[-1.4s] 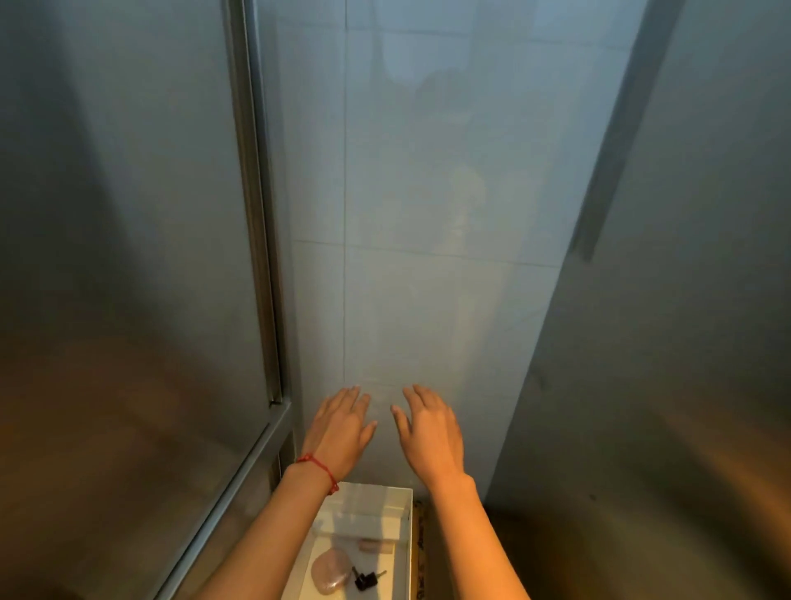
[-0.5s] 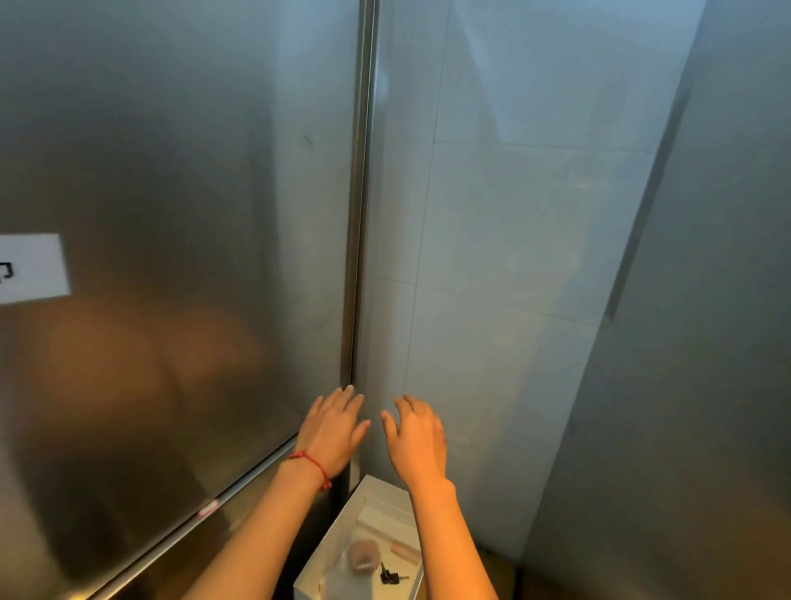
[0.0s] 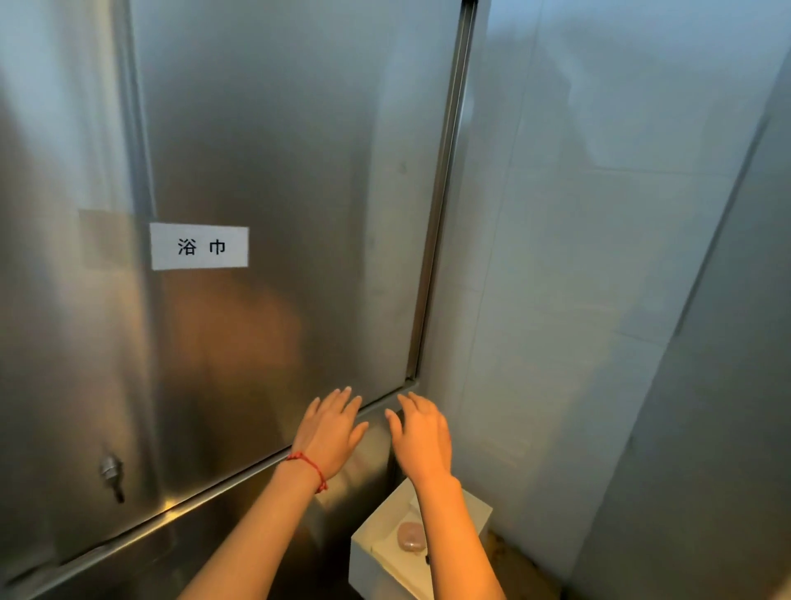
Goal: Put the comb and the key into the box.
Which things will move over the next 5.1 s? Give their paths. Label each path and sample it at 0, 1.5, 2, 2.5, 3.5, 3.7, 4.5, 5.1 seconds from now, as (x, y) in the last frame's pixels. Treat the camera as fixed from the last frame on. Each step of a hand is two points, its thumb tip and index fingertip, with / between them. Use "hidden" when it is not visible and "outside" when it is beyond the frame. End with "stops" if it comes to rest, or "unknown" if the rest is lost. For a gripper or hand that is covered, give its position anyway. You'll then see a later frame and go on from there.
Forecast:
left hand: (367, 415)/(361, 385) outside outside outside outside outside outside outside
right hand: (389, 404)/(401, 383) (13, 575)/(39, 504) outside outside outside outside outside outside

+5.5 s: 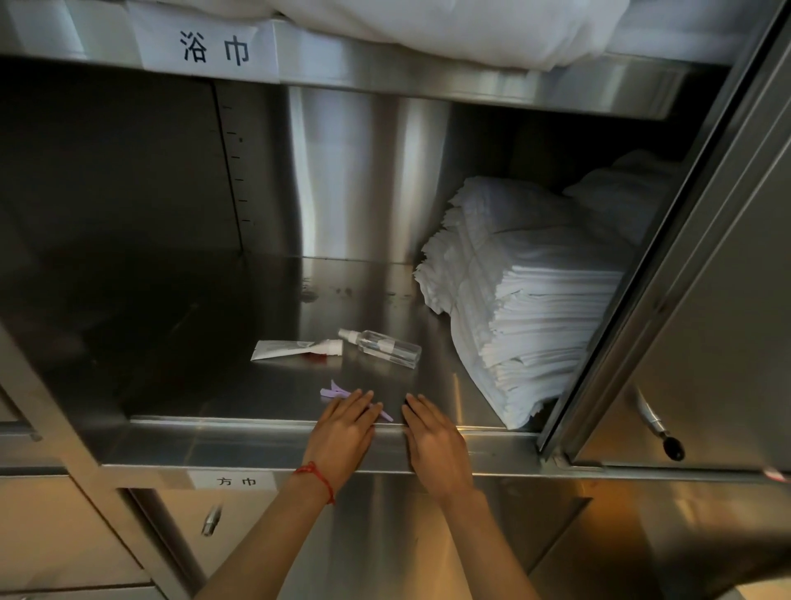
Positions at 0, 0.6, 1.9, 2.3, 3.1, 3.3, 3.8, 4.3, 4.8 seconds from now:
purple comb: (352, 401) (354, 409) (398, 397) (450, 422) (717, 568) outside outside outside outside
black-headed key: hidden (402, 409) (451, 402) (513, 436) outside outside outside outside outside
left hand: (366, 451)/(375, 418) (364, 459)/(377, 429) (413, 420)/(423, 407) (470, 436)/(485, 441) outside outside outside outside outside
right hand: (412, 462)/(405, 420) (409, 462)/(400, 426) (460, 445)/(450, 412) (509, 489)/(508, 453) outside outside outside outside outside

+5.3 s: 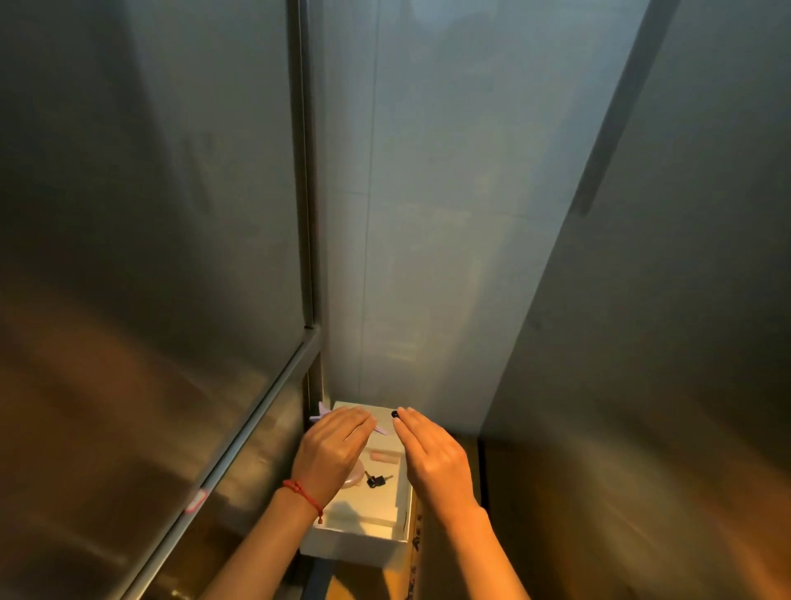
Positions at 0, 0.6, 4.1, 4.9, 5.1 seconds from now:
purple comb: (346, 418) (358, 411) (349, 458) (352, 474) (352, 474)
black-headed key: (395, 413) (397, 405) hidden (380, 482) (380, 482)
left hand: (374, 461)/(376, 427) (375, 445)/(383, 415) (354, 491)/(356, 469) (373, 402)/(371, 382) (374, 388)/(371, 368)
right hand: (400, 462)/(394, 426) (408, 433)/(399, 410) (367, 481)/(368, 460) (382, 409)/(387, 395) (380, 383)/(383, 367)

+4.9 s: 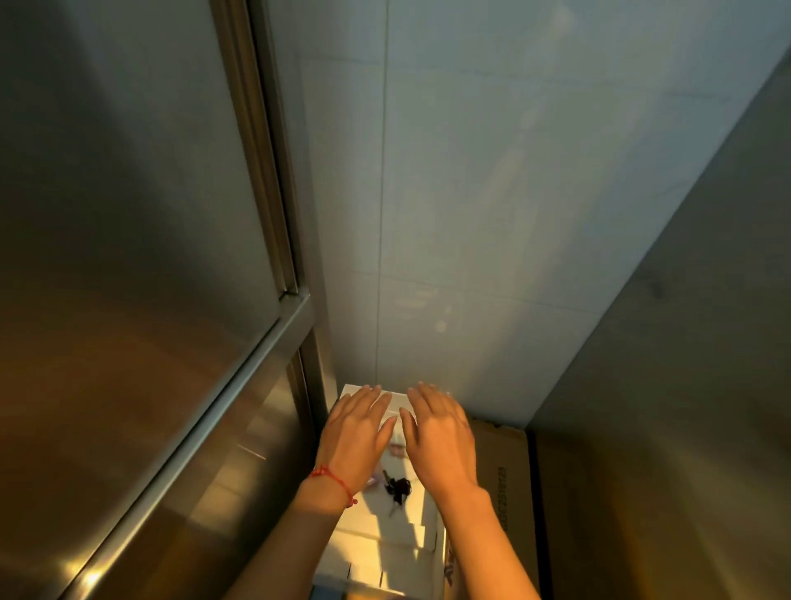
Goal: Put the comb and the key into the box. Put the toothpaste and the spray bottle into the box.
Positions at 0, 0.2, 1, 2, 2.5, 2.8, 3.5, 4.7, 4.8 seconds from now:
left hand: (393, 406)/(390, 373) (393, 392)/(389, 356) (352, 403)/(340, 345) outside unknown
right hand: (405, 416)/(413, 395) (403, 386)/(408, 358) (381, 381)/(389, 328) unknown

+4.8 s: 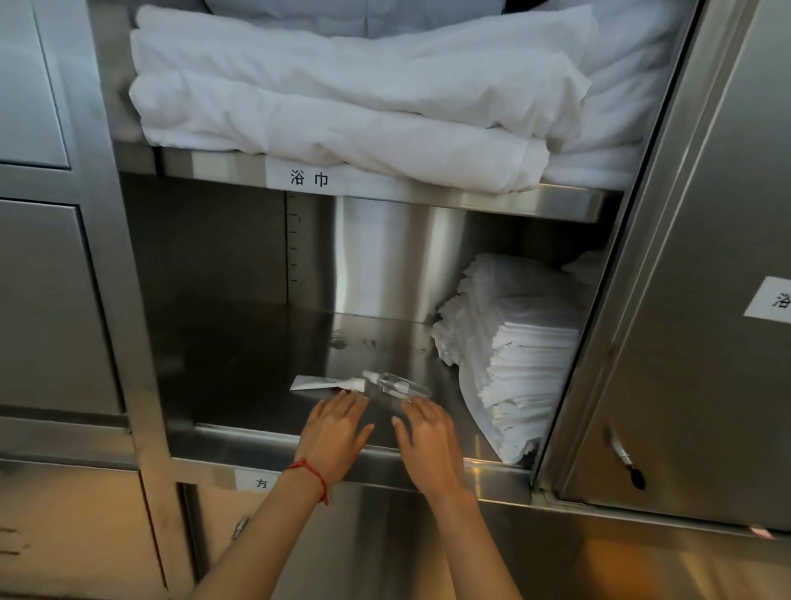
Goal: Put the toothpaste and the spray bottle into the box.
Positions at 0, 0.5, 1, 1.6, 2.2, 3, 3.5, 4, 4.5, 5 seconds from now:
white toothpaste tube: (328, 384) (328, 384) (328, 384) (326, 388) (328, 391) (327, 409) (329, 418) (364, 427) (447, 457) (564, 525)
clear spray bottle: (398, 386) (398, 386) (398, 386) (395, 389) (397, 391) (395, 412) (397, 426) (434, 436) (532, 480) (679, 574)
left hand: (373, 417)/(369, 383) (358, 407)/(355, 380) (355, 388)/(352, 363) (341, 409)/(344, 386) (336, 413)/(347, 390) (338, 406)/(351, 383) (341, 424)/(353, 394) (351, 468)/(370, 433) (431, 492)/(459, 460) (549, 569)/(590, 539)
right hand: (396, 411)/(399, 388) (392, 396)/(391, 372) (386, 387)/(385, 366) (393, 389)/(388, 370) (394, 420)/(387, 387) (391, 441)/(384, 405) (383, 457)/(382, 420) (423, 478)/(418, 431) (516, 535)/(518, 475) outside/(671, 567)

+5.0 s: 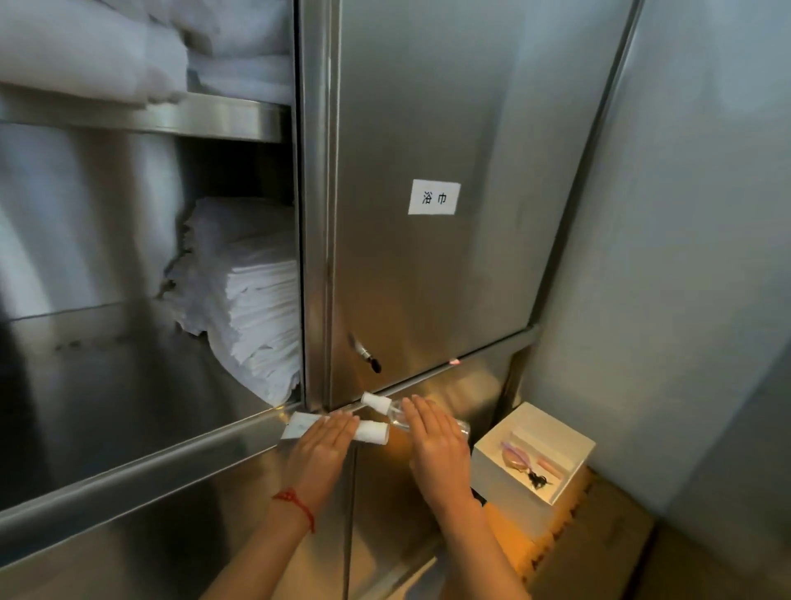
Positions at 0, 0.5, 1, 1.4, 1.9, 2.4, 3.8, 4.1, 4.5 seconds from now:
white toothpaste tube: (335, 429) (442, 411) (505, 385) (521, 382) (533, 383) (539, 397) (519, 442) (515, 446) (517, 453)
clear spray bottle: (414, 416) (515, 420) (574, 411) (587, 406) (592, 405) (595, 411) (554, 442) (545, 440) (546, 455)
left hand: (331, 471)/(353, 429) (438, 458)/(458, 418) (500, 437)/(520, 401) (516, 432)/(535, 397) (530, 433)/(546, 400) (524, 433)/(549, 411) (511, 472)/(528, 453) (508, 476)/(524, 460) (505, 480)/(523, 466)
right hand: (414, 470)/(404, 416) (509, 468)/(507, 418) (541, 445)/(561, 408) (565, 440)/(578, 403) (578, 443)/(583, 403) (587, 447)/(590, 411) (549, 464)/(550, 436) (533, 462)/(540, 437) (536, 479)/(542, 455)

